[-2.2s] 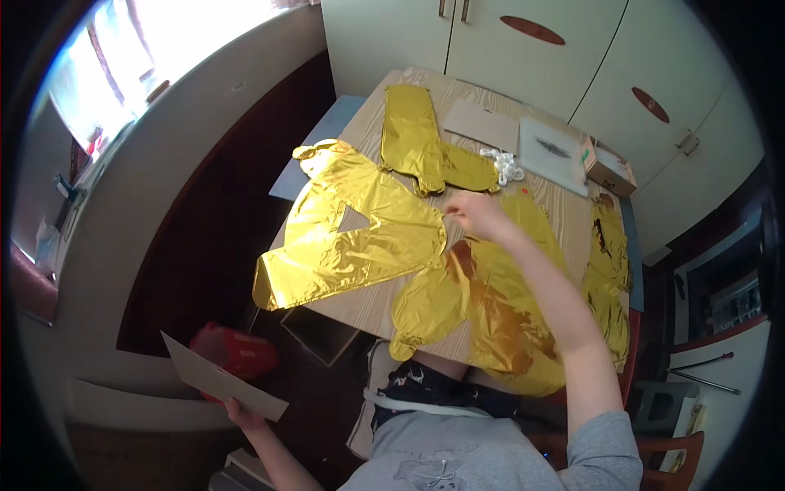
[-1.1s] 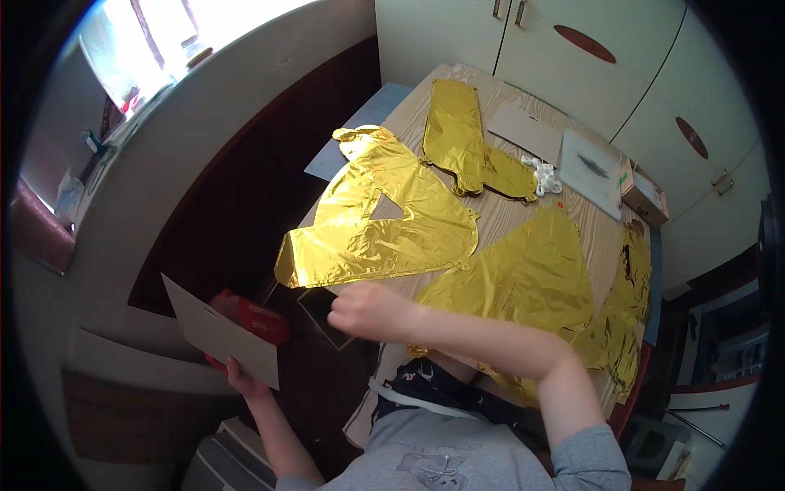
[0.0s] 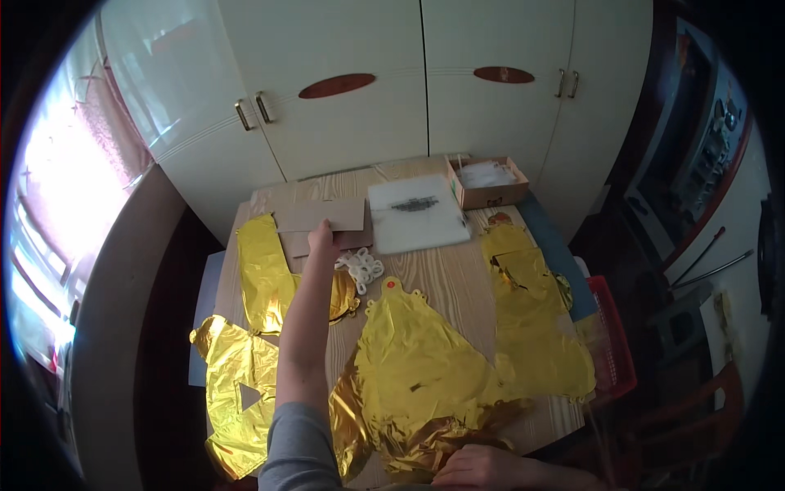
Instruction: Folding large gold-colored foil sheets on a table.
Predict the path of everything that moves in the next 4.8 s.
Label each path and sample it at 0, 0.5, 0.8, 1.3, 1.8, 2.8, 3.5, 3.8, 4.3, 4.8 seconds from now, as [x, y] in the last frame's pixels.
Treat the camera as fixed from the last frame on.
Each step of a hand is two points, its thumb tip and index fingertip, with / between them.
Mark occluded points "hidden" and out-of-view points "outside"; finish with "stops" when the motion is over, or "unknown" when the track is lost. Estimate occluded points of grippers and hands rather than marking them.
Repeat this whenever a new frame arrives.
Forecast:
pile of white ribbon coils: [361, 266] [361, 266] [361, 266] [361, 266] [361, 266] [361, 266] [361, 266] [355, 267] [341, 265] [329, 264]
left hand: [325, 217]/[327, 219] [330, 255]/[333, 255] [368, 414]/[362, 382] [387, 451]/[386, 417] [384, 442]/[385, 407] [358, 383]/[349, 350] [355, 310]/[357, 280] [342, 309]/[346, 284] [328, 327]/[331, 287] [311, 325]/[315, 303]
right hand: [445, 490]/[438, 481] [440, 421]/[432, 403] [482, 402]/[479, 375] [502, 410]/[503, 383] [508, 443]/[512, 435] [477, 422]/[472, 392] [405, 319]/[398, 283] [370, 290]/[368, 251] [355, 277]/[357, 246] [346, 292]/[327, 267]

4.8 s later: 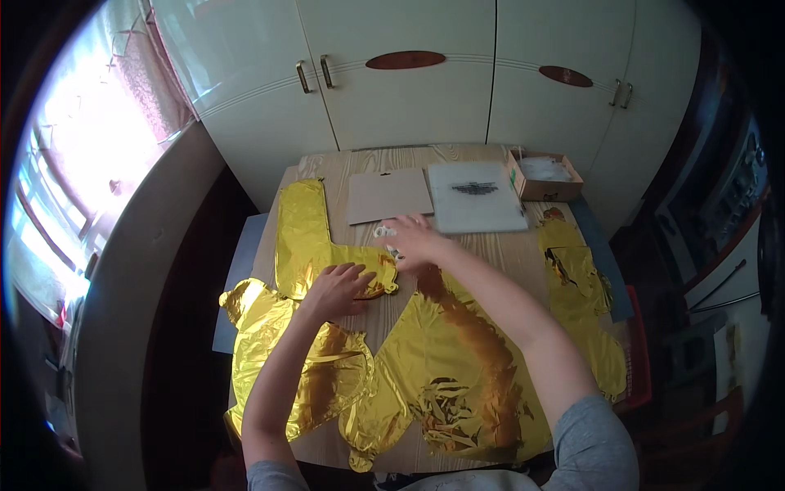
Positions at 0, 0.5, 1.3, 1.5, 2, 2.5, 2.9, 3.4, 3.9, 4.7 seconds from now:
pile of white ribbon coils: [388, 236] [398, 226] [409, 232] stops
bundle of clear plastic straws: hidden hidden [533, 173] [531, 173] [533, 166] [544, 149] [571, 127] [382, 161] [344, 236] [370, 239]
left hand: [362, 297]/[370, 274] [365, 294]/[366, 280] [350, 294]/[353, 286] [352, 296]/[355, 284] [436, 348]/[444, 320] [380, 282]/[367, 250] [380, 296]/[366, 260] [384, 269]/[365, 252] [357, 270]/[352, 254] [351, 244]/[352, 242]
right hand: [401, 267]/[383, 239] [392, 261]/[381, 242] [546, 184]/[532, 167] [544, 184]/[531, 169] [540, 170]/[537, 155] [542, 150]/[546, 140] [565, 118]/[576, 113] [374, 177]/[376, 167] [350, 248]/[346, 233] [384, 263]/[385, 249]

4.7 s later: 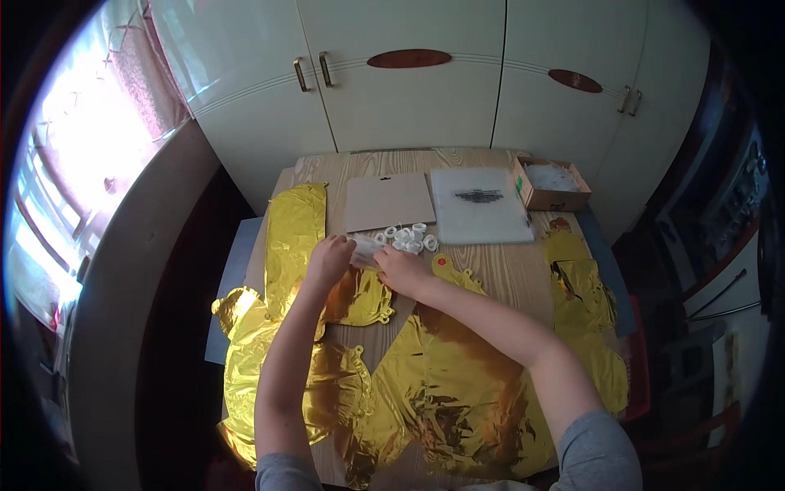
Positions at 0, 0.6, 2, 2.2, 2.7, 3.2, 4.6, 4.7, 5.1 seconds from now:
gold foil letter L balloon: [292, 264] [292, 264] [304, 284] [307, 282] [328, 287] [332, 296] [460, 454] [486, 446] [492, 420]
left hand: [346, 253]/[347, 252] [325, 295]/[321, 280] [335, 313]/[331, 313] [332, 306]/[327, 309] [327, 307]/[314, 271] [337, 322]/[333, 319] [423, 472]/[428, 464] [445, 466]/[451, 458] [449, 451]/[457, 441]
right hand: [381, 274]/[381, 259] [368, 279]/[371, 267] [350, 310]/[340, 288] [359, 314]/[352, 310] [353, 309]/[357, 301] [356, 316]/[356, 307] [542, 456]/[544, 454] [559, 455]/[562, 452] [545, 461]/[543, 459]

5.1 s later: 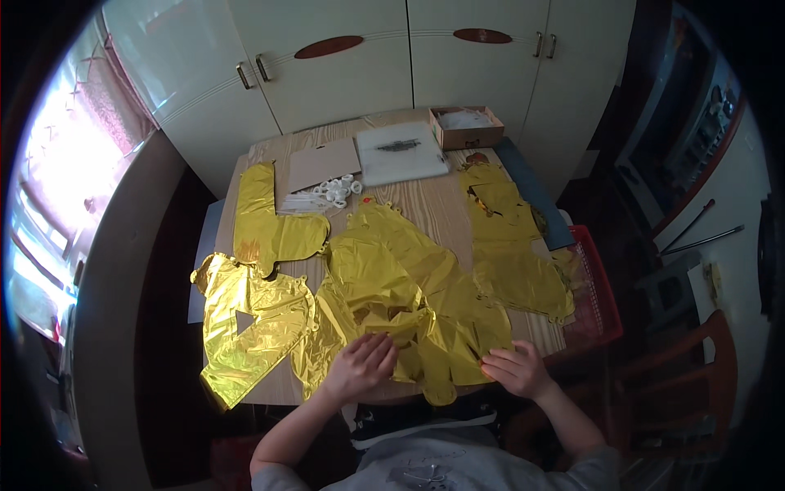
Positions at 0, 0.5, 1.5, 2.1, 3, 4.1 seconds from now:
gold foil letter L balloon: [427, 329] [437, 332] [408, 318] [406, 313] [417, 322] [417, 325]
left hand: [387, 359]/[392, 346] [408, 366]/[418, 350] [354, 292]/[350, 268] [361, 291]/[355, 265] [388, 313]/[391, 271] [390, 315]/[390, 282]
right hand: [492, 371]/[488, 368] [514, 369]/[512, 367] [429, 275]/[424, 252] [422, 278]/[412, 256] [438, 270]/[444, 248] [424, 300]/[415, 267]

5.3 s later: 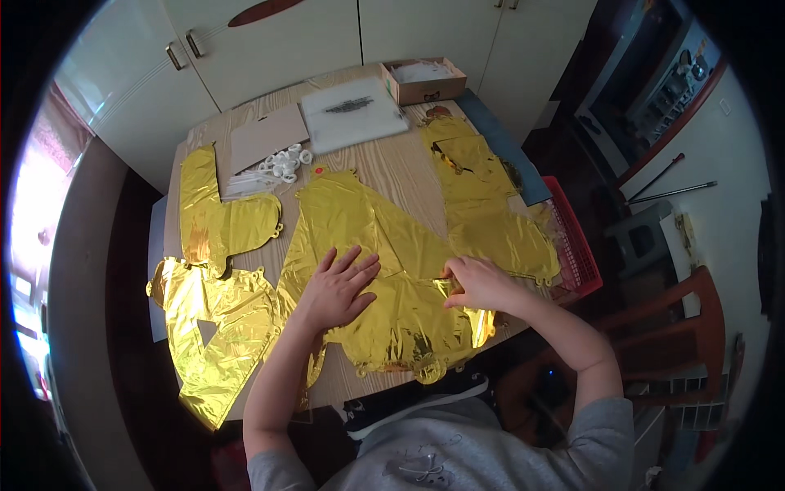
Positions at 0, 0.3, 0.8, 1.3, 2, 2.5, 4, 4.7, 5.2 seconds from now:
gold foil letter L balloon: [399, 309] [397, 309] [392, 309] [384, 298] [386, 302] [386, 297] [382, 313] stops
right hand: [445, 304]/[452, 277] [477, 300]/[479, 280] [453, 334]/[459, 320] [374, 356]/[377, 349] [438, 320]/[424, 294] [429, 351]/[409, 325] [391, 302]/[392, 298] stops

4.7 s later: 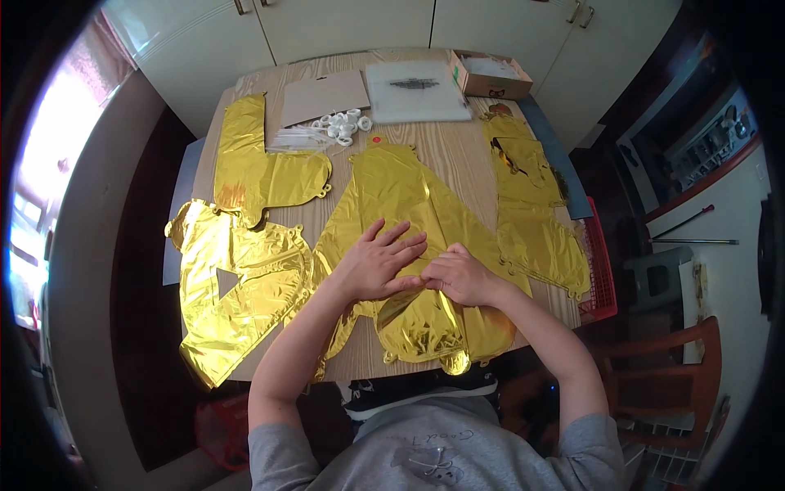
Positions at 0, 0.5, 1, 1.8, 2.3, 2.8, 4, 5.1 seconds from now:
left hand: [418, 284]/[422, 243] [418, 299]/[422, 243] [414, 298]/[422, 243] stops
right hand: [428, 284]/[429, 281] [427, 287]/[428, 282] [435, 287]/[439, 280] [461, 346]/[448, 280] [466, 353]/[450, 317] [474, 356]/[467, 355] [465, 356]/[451, 342] [457, 323]/[453, 284]

